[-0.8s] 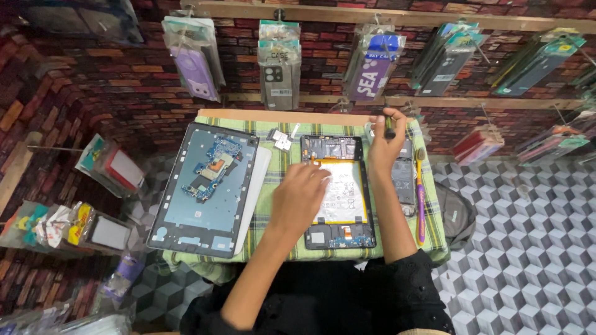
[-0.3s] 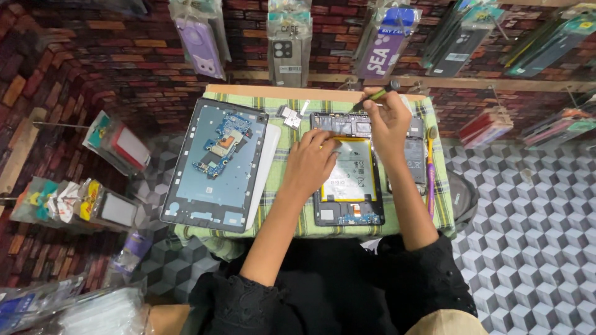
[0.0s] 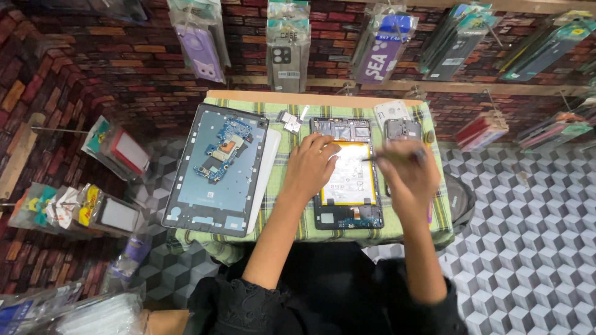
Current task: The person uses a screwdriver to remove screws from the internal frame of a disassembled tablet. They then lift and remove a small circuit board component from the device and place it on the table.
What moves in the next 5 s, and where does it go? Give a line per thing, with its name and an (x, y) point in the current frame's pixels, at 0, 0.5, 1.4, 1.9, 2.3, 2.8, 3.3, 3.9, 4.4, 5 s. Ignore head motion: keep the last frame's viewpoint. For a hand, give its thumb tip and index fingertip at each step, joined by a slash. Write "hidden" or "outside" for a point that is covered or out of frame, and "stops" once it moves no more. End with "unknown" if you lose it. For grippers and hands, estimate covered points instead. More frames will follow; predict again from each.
black and green screwdriver: (399, 156) (396, 268) (409, 274) (385, 235) (370, 226) (371, 222) (377, 219) (242, 140) (347, 139) (426, 184)
small narrow blue circuit board: (359, 222) (359, 222) (359, 222) (359, 222) (359, 222) (359, 222) (359, 222) (232, 148) (220, 157) (220, 157)
left hand: (335, 160)/(335, 150) (331, 161)/(332, 151) (330, 161)/(331, 150) (352, 223)/(349, 204) (350, 212)/(347, 201) (352, 197)/(347, 194) (353, 195)/(348, 193) (357, 194)/(354, 187) (359, 194)/(358, 183) (348, 193)/(345, 176)
right hand: (383, 165)/(395, 152) (384, 263)/(402, 267) (400, 255)/(405, 263) (377, 235)/(378, 223) (360, 231)/(365, 217) (364, 229)/(365, 213) (372, 229)/(374, 214) (243, 149)/(242, 132) (345, 164)/(346, 139) (416, 186)/(430, 176)

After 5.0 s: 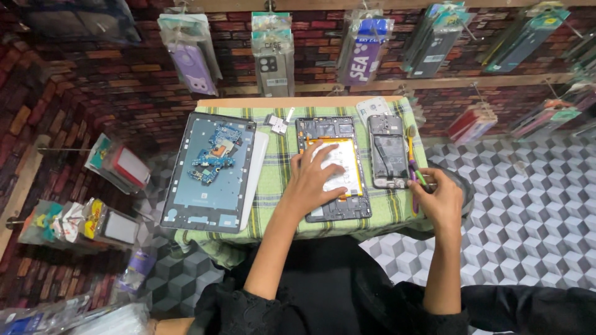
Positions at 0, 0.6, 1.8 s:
black and green screwdriver: (421, 179) (396, 247) (380, 255)
purple and yellow toothbrush: (413, 169) (370, 233) (351, 231)
left hand: (344, 192)/(340, 175) (345, 195)/(339, 174) (340, 173)/(339, 170)
right hand: (411, 181)/(424, 170) (388, 249)/(390, 233) (373, 257)/(377, 245)

